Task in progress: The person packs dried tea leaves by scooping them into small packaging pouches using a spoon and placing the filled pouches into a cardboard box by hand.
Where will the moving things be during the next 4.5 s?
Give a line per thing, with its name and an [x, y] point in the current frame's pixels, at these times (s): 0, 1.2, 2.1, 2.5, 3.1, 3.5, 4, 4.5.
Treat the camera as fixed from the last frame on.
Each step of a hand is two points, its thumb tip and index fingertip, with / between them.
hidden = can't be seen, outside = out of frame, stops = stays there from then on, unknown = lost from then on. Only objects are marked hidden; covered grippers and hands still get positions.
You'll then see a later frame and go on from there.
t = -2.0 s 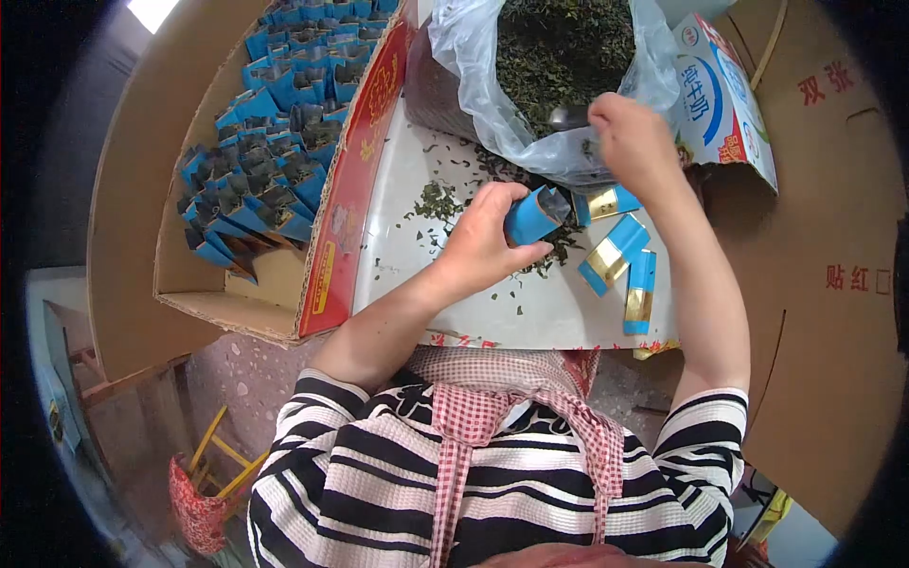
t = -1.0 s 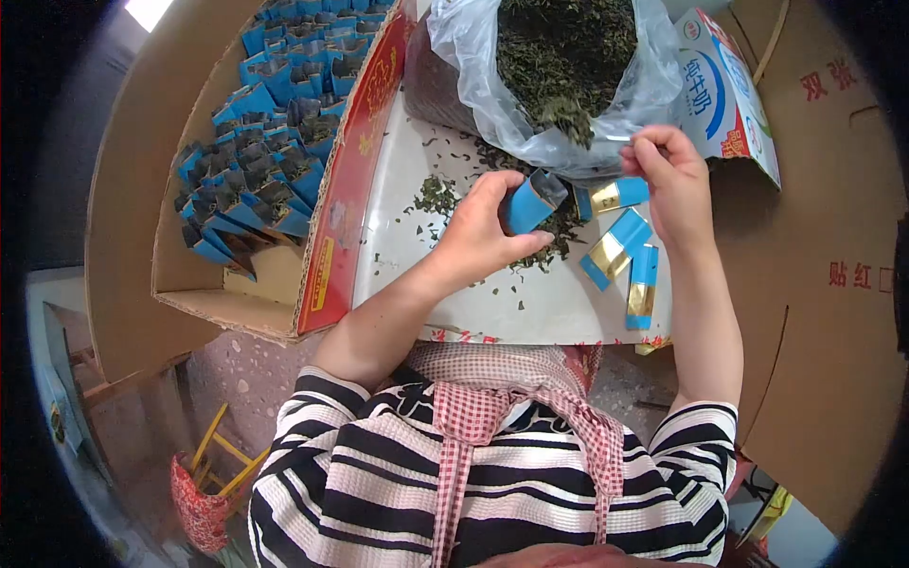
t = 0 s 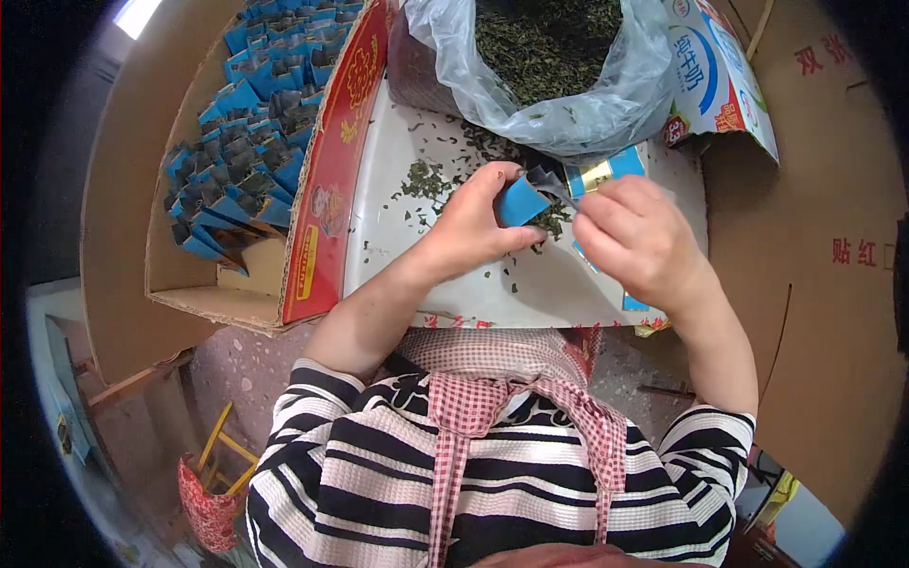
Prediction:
metal spoon: [557, 192] [599, 246] [556, 273] [555, 273] [555, 275] [570, 283] [647, 276] [636, 278]
blue and gold pouch: [521, 200] [518, 197] [417, 281] [179, 259] [228, 227] hidden hidden hidden
blue and gold pouch: [584, 251] [584, 251] [584, 251] [584, 251] [584, 251] [584, 251] [584, 251] [651, 234]
left hand: [539, 239]/[521, 178] [533, 225]/[520, 170] [470, 327]/[420, 236] [234, 267]/[181, 223] [263, 235]/[208, 217] [258, 234]/[213, 207] [570, 280]/[566, 249] [635, 255]/[607, 212]
right hand: [602, 249]/[590, 226] [632, 276]/[633, 271] [584, 294]/[584, 288] [583, 296]/[583, 289] [584, 297]/[584, 291] [601, 308]/[601, 303] [656, 305]/[659, 299] [637, 298]/[641, 290]

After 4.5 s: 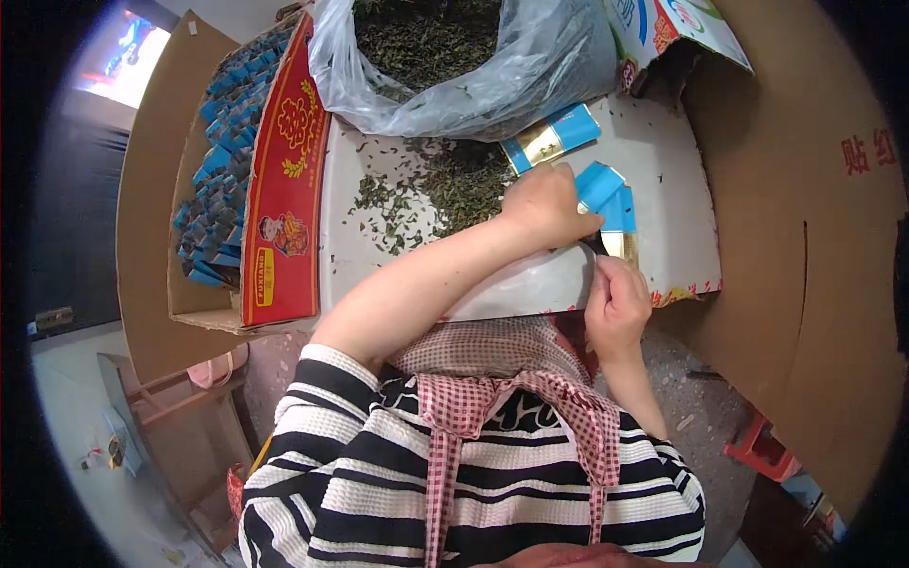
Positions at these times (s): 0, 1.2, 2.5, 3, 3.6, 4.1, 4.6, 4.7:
metal spoon: [595, 247] [514, 231] [458, 176] [437, 78] [443, 57] [455, 56] [485, 151] [484, 154]
blue and gold pouch: [594, 192] [494, 227] [438, 196] [434, 188] [430, 184] [421, 180] stops
left hand: [596, 222]/[557, 182] [472, 239]/[474, 200] [453, 222]/[419, 183] [447, 213]/[411, 178] [445, 210]/[407, 174] [437, 202]/[400, 169] [435, 195]/[390, 160] [436, 195]/[391, 159]
right hand: [601, 271]/[603, 261] [540, 237]/[539, 230] [490, 129]/[496, 141] [449, 60]/[460, 60] [439, 39]/[442, 36] [476, 55]/[476, 50] [525, 153]/[518, 146] [522, 157]/[515, 149]

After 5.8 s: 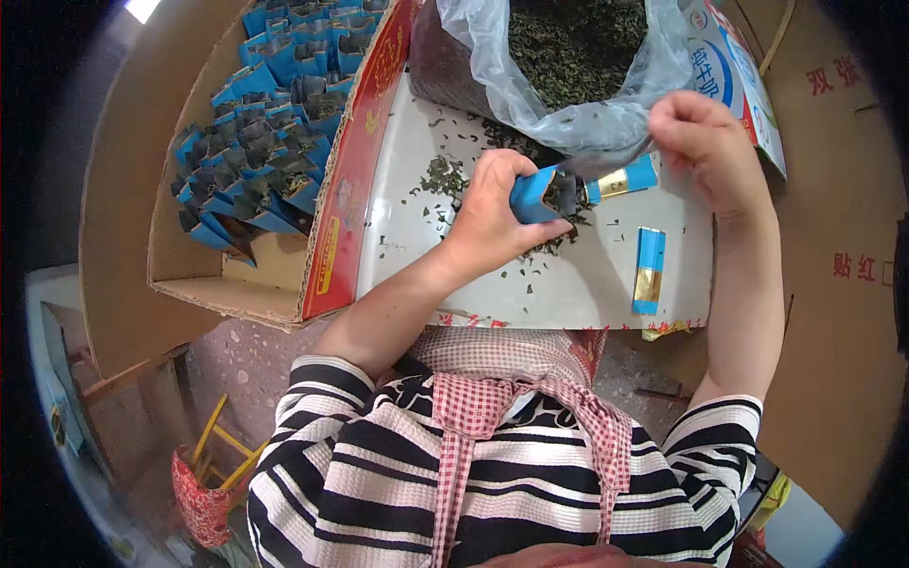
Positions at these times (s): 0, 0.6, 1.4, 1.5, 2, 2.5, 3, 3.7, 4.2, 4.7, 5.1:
metal spoon: [622, 159] [555, 76] [586, 71] [597, 91] [616, 195] [587, 205] [567, 195] [596, 266] [572, 279] stops
blue and gold pouch: [540, 196] [542, 196] [537, 191] [535, 188] [529, 186] [541, 203] [541, 202] [528, 186] [542, 206] [123, 312] [199, 245]
left hand: [557, 227]/[531, 170] [560, 227]/[534, 175] [557, 226]/[528, 171] [557, 222]/[526, 169] [548, 208]/[523, 162] [556, 229]/[539, 179] [561, 231]/[543, 169] [546, 212]/[523, 159] [559, 229]/[539, 175] [195, 304]/[100, 237] [236, 234]/[183, 210]
right hand: [650, 122]/[657, 133] [561, 68]/[560, 66] [610, 82]/[608, 75] [622, 102]/[619, 94] [651, 205]/[648, 198] [608, 190]/[611, 189] [582, 171]/[583, 177] [640, 258]/[636, 262] [612, 282]/[613, 280] stops

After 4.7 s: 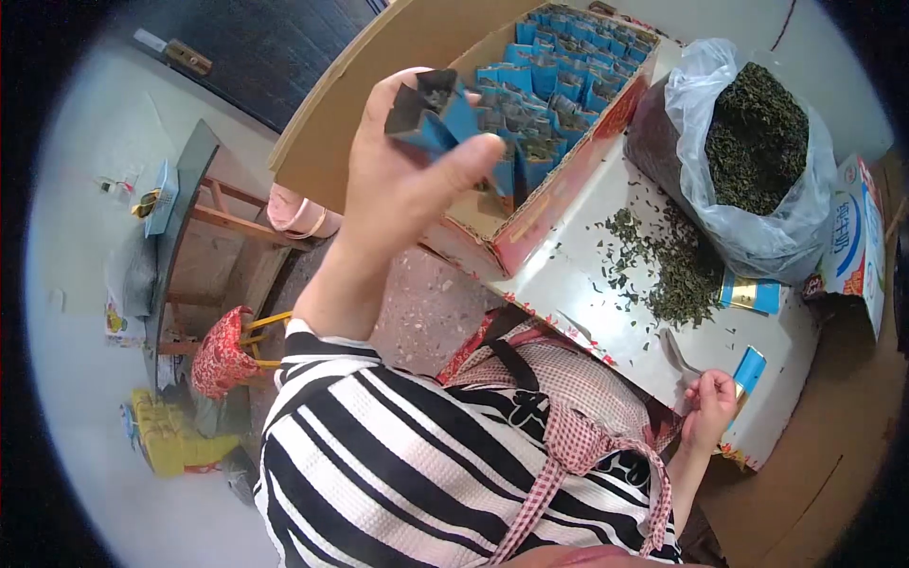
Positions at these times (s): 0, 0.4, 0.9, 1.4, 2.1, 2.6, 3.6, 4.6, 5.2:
metal spoon: [677, 356] [679, 358] [677, 356] [687, 362] [752, 412] [738, 385] [741, 343] [731, 287] [763, 202]
blue and gold pouch: [432, 116] [448, 149] [465, 151] hidden hidden hidden hidden hidden hidden
blue and gold pouch: [746, 379] [746, 379] [746, 379] [746, 379] [746, 379] [724, 362] [699, 283] [700, 282] [694, 272]
left hand: [494, 148]/[446, 72] [484, 159]/[446, 121] [488, 170]/[461, 127] [478, 174]/[468, 128] [698, 386]/[702, 366] [727, 371]/[718, 357] [694, 301]/[700, 263] [698, 300]/[704, 261] [693, 292]/[693, 255]
right hand: [708, 374]/[708, 374] [706, 377]/[706, 375] [703, 378]/[705, 376] [707, 388]/[708, 386] [736, 434]/[738, 432] [716, 409]/[721, 408] [732, 392]/[739, 386] [759, 277]/[752, 285] [784, 196]/[784, 209]

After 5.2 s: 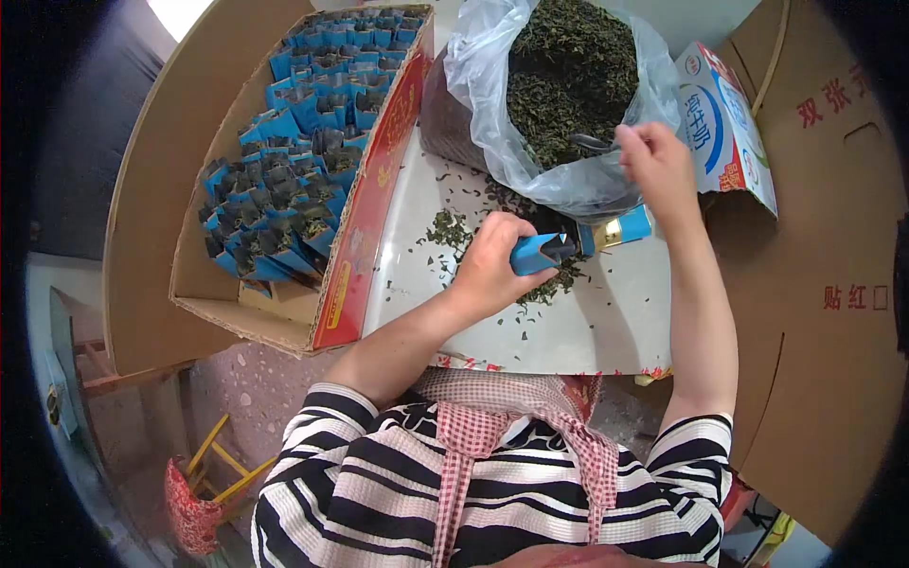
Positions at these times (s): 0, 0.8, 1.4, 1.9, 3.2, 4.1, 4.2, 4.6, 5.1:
metal spoon: [596, 145] [596, 140] [596, 137] [606, 234] [595, 302] [573, 264] [577, 263] [605, 266] [593, 256]
blue and gold pouch: [540, 253] [537, 249] [530, 238] [523, 234] [529, 248] [531, 251] [528, 246] stops
left hand: [547, 271]/[532, 237] [545, 268]/[529, 232] [541, 262]/[522, 222] [536, 255]/[514, 213] [527, 260]/[516, 229] [537, 276]/[528, 237] [537, 268]/[525, 229] [538, 265]/[520, 220] [534, 258]/[522, 218]
right hand: [620, 131]/[624, 143] [552, 103]/[553, 110] [617, 136]/[613, 139] [639, 227]/[637, 231] [630, 282]/[632, 292] [586, 270]/[586, 270] [590, 272]/[589, 273] [633, 280]/[632, 278] [622, 254]/[623, 259]

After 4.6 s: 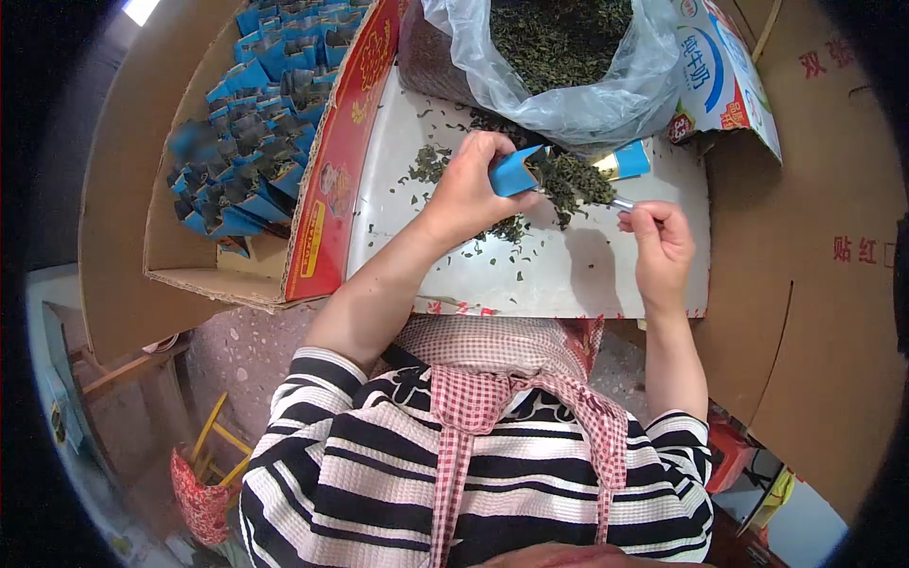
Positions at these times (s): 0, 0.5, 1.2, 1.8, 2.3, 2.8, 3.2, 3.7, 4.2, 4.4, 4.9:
metal spoon: [605, 197] [594, 181] [570, 164] [579, 168] [568, 176] [529, 251] [592, 204] [553, 203] [599, 195] [613, 195] [569, 176]
blue and gold pouch: [517, 172] [518, 174] [524, 188] [526, 182] [531, 186] [506, 156] [514, 171] [525, 182] [519, 171] [523, 174] [531, 187]
left hand: [531, 197]/[510, 149] [527, 191]/[511, 146] [534, 215]/[528, 160] [534, 212]/[530, 153] [536, 212]/[538, 156] [522, 184]/[505, 132] [519, 192]/[509, 151] [528, 204]/[517, 163] [536, 205]/[520, 151] [535, 204]/[523, 157] [539, 215]/[538, 161]
right hand: [637, 213]/[635, 211] [626, 179]/[627, 185] [576, 126]/[594, 138] [603, 124]/[620, 145] [581, 144]/[593, 159] [565, 224]/[567, 234] [618, 214]/[619, 217] [563, 221]/[567, 221] [634, 217]/[630, 214] [658, 209]/[656, 207] [584, 132]/[599, 150]

